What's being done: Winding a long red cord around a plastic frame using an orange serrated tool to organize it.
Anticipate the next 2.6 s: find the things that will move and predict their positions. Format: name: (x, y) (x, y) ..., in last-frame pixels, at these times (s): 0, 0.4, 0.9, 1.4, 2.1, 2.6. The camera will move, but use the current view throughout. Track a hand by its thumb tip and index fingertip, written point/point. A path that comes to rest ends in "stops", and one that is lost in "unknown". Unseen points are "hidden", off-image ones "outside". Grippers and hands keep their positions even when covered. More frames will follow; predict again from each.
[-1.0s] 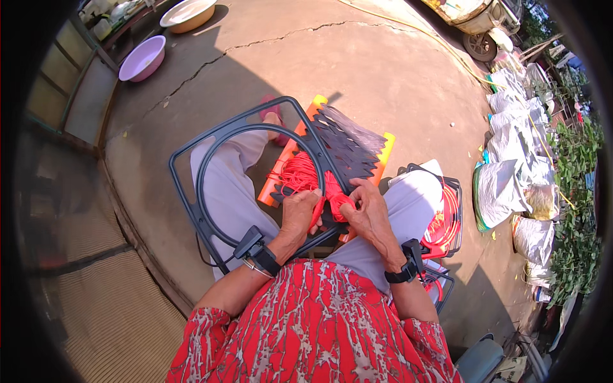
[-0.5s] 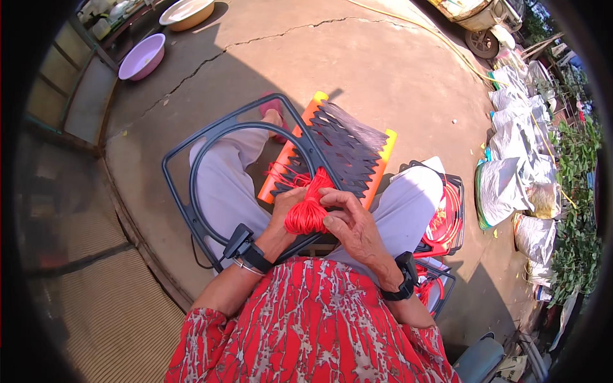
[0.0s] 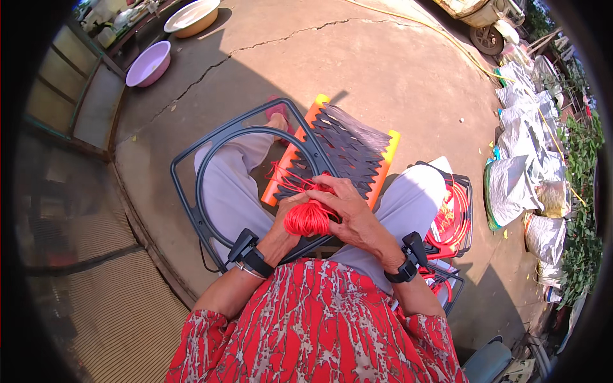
bundle of red cord: (309, 209) (315, 208) (382, 203) (486, 255) (447, 239) (454, 247)
left hand: (306, 197)/(319, 196) (308, 193)/(319, 193) (317, 188)/(326, 201) (315, 187)/(324, 200) (314, 188)/(324, 202) (320, 191)/(326, 201)
right hand: (324, 220)/(312, 191) (331, 223)/(323, 191) (376, 207)/(376, 206) (482, 241)/(485, 243) (443, 229)/(445, 226) (455, 238)/(457, 232)

